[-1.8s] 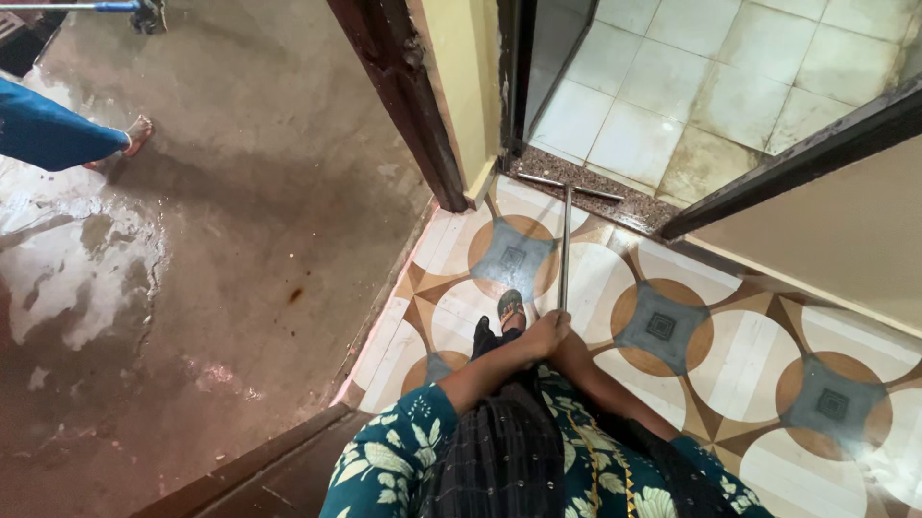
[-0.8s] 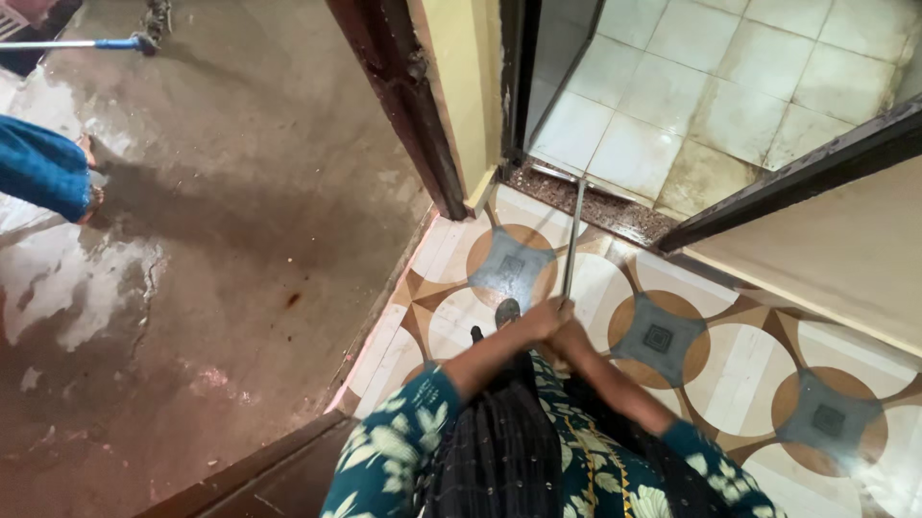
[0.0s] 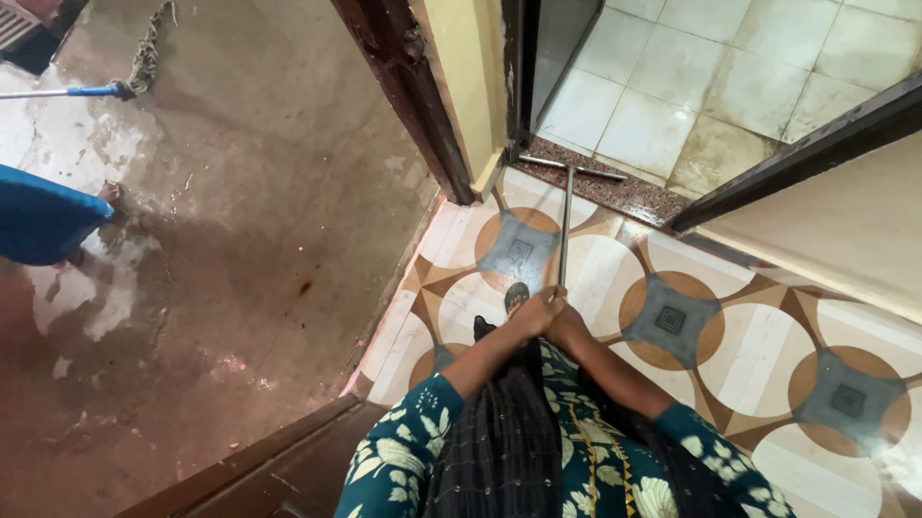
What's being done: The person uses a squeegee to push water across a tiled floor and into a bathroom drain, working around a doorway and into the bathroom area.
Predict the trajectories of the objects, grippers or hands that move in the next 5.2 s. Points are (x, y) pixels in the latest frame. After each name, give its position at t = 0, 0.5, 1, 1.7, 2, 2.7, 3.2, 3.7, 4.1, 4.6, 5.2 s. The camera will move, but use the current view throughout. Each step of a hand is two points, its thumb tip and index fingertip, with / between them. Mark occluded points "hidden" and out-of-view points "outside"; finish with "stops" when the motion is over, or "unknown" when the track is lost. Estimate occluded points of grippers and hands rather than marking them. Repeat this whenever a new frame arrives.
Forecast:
metal floor squeegee: (568, 214) (563, 227) (578, 225) (592, 225) (605, 215) (608, 220) (611, 211) (618, 204) (601, 225) (598, 218) (601, 209)
left hand: (561, 301)/(562, 298) (575, 325)/(576, 318) (591, 324)/(586, 315) (608, 321)/(603, 309) (607, 302)/(604, 302) (613, 314)/(608, 310) (619, 309)/(612, 298) (625, 287)/(620, 285) (603, 324)/(597, 314) (598, 311)/(594, 304) (592, 299)/(588, 293)
right hand: (536, 318)/(544, 304) (547, 334)/(552, 321) (560, 332)/(564, 316) (561, 332)/(578, 304) (565, 325)/(581, 306) (569, 329)/(574, 312) (574, 323)/(588, 301) (587, 304)/(609, 286) (564, 329)/(578, 307) (557, 320)/(574, 310) (555, 316)/(568, 314)

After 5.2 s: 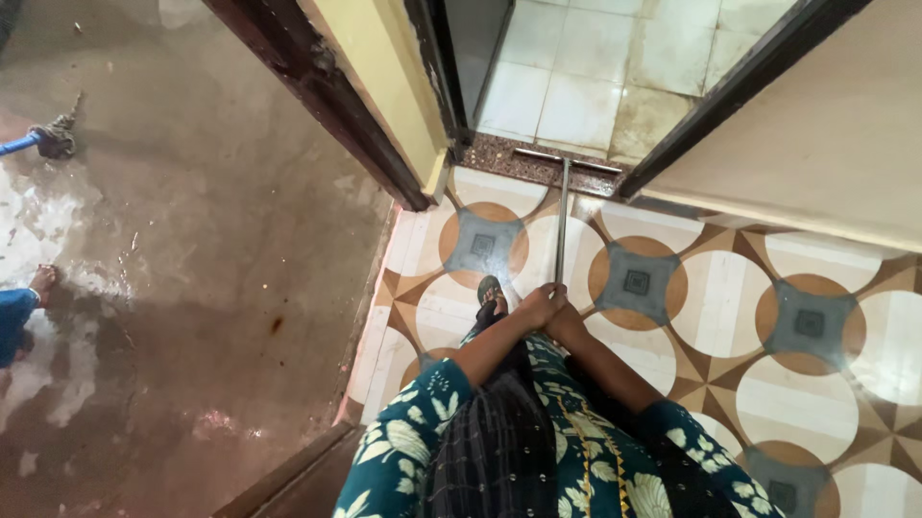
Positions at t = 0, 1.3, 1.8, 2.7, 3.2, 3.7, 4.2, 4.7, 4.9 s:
metal floor squeegee: (563, 206) (545, 211) (535, 205) (530, 192) (528, 192) (547, 188) (546, 180) (542, 185) (544, 194)
left hand: (566, 296)/(562, 290) (558, 304)/(557, 297) (549, 292)/(548, 287) (548, 286)/(547, 278) (576, 277)/(571, 274) (579, 281)/(575, 275) (567, 260)/(562, 257) (573, 275)/(566, 268) (577, 292)/(569, 283)
right hand: (532, 318)/(545, 313) (527, 321)/(532, 299) (520, 313)/(526, 300) (535, 303)/(541, 288) (558, 298)/(570, 274) (551, 303)/(562, 285) (543, 286)/(557, 267) (545, 300)/(551, 292) (548, 311)/(553, 299)

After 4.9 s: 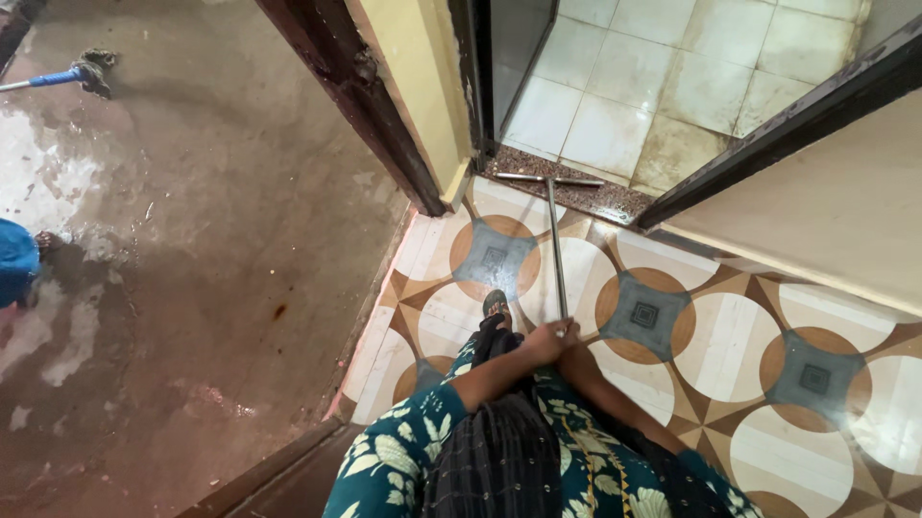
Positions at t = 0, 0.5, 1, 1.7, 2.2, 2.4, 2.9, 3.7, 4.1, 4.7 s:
metal floor squeegee: (555, 229) (568, 239) (573, 241) (581, 226) (575, 232) (569, 243) (565, 237) (560, 237) (552, 243) (554, 246)
left hand: (580, 330)/(571, 319) (594, 341)/(588, 326) (592, 344)/(590, 338) (598, 314)/(584, 308) (590, 318)/(584, 315) (584, 329)/(580, 323) (590, 322)/(578, 311) (592, 321)/(588, 317) (587, 314)/(587, 317) (606, 347)/(603, 323)
right hand: (549, 346)/(554, 334) (559, 364)/(559, 346) (554, 355)/(555, 350) (567, 341)/(565, 331) (562, 344)/(567, 349) (552, 348)/(557, 348) (555, 346)/(556, 345) (552, 344)/(554, 339) (557, 340)/(561, 334) (568, 348)/(574, 336)

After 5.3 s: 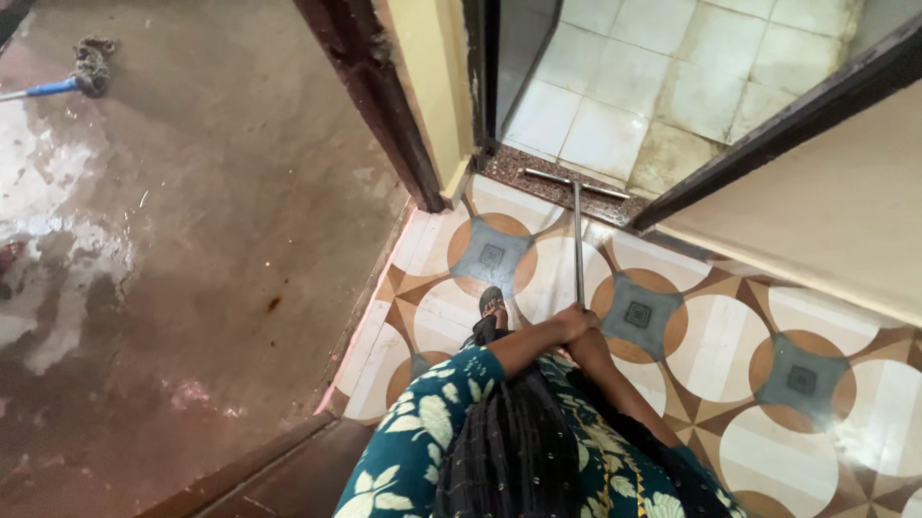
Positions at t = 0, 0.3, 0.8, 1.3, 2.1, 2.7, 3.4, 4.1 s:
metal floor squeegee: (578, 229) (583, 236) (584, 238) (577, 250) (575, 240) (577, 239) (583, 226) (559, 272)
left hand: (597, 326)/(595, 324) (597, 332)/(588, 323) (597, 333)/(586, 325) (591, 338)/(578, 333) (590, 332)/(576, 327) (594, 334)/(580, 326) (597, 310)/(584, 308) (575, 364)/(562, 347)
right hand: (556, 334)/(562, 342) (556, 345)/(560, 350) (555, 337)/(557, 334) (539, 344)/(541, 355) (545, 340)/(548, 350) (544, 333)/(546, 336) (554, 325)/(555, 326) (535, 364)/(536, 350)

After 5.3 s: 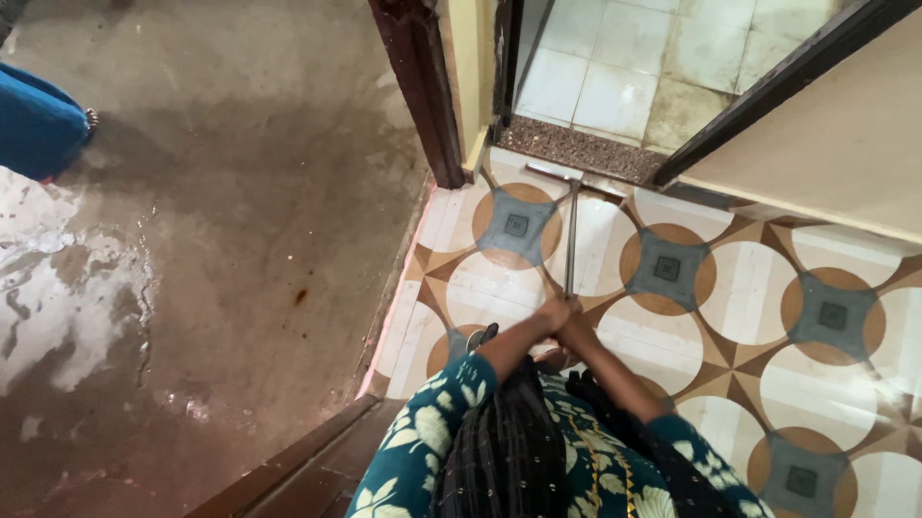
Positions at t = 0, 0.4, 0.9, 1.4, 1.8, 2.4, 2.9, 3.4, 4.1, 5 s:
metal floor squeegee: (572, 224) (557, 238) (558, 259) (566, 278) (569, 273) (567, 272) (571, 250) (546, 246) (527, 234) (526, 237)
left hand: (581, 311)/(578, 306) (560, 330)/(563, 321) (558, 364)/(574, 349) (570, 388)/(574, 378) (581, 370)/(582, 367) (576, 363)/(573, 360) (575, 329)/(569, 329) (543, 333)/(541, 330) (531, 316)/(535, 315) (533, 315)/(532, 313)
right hand: (537, 323)/(545, 327) (522, 336)/(529, 337) (525, 378)/(531, 377) (536, 404)/(538, 381) (544, 380)/(550, 391) (545, 379)/(547, 395) (531, 353)/(541, 362) (518, 356)/(521, 357) (510, 330)/(510, 335) (509, 340)/(510, 345)

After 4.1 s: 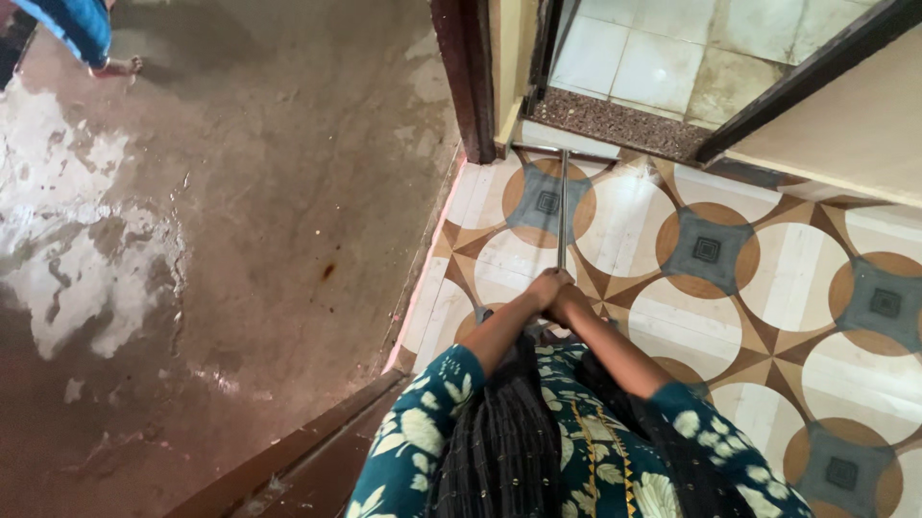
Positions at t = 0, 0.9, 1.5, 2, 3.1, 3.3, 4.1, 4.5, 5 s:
metal floor squeegee: (563, 197) (562, 201) (564, 187) (561, 204) (587, 254) (594, 239) (618, 277) (623, 259) (600, 279)
left hand: (567, 281)/(571, 280) (569, 281)/(567, 279) (565, 261)/(569, 270) (569, 290)/(565, 291) (619, 361)/(599, 350) (622, 345)/(601, 338) (628, 383)/(611, 373) (641, 366)/(624, 355) (637, 400)/(622, 385)
right hand: (545, 296)/(544, 302) (544, 306)/(545, 311) (540, 287)/(541, 293) (539, 308)/(541, 313) (583, 377)/(581, 365) (573, 370)/(578, 358) (586, 402)/(586, 396) (602, 387)/(601, 389) (610, 409)/(612, 392)

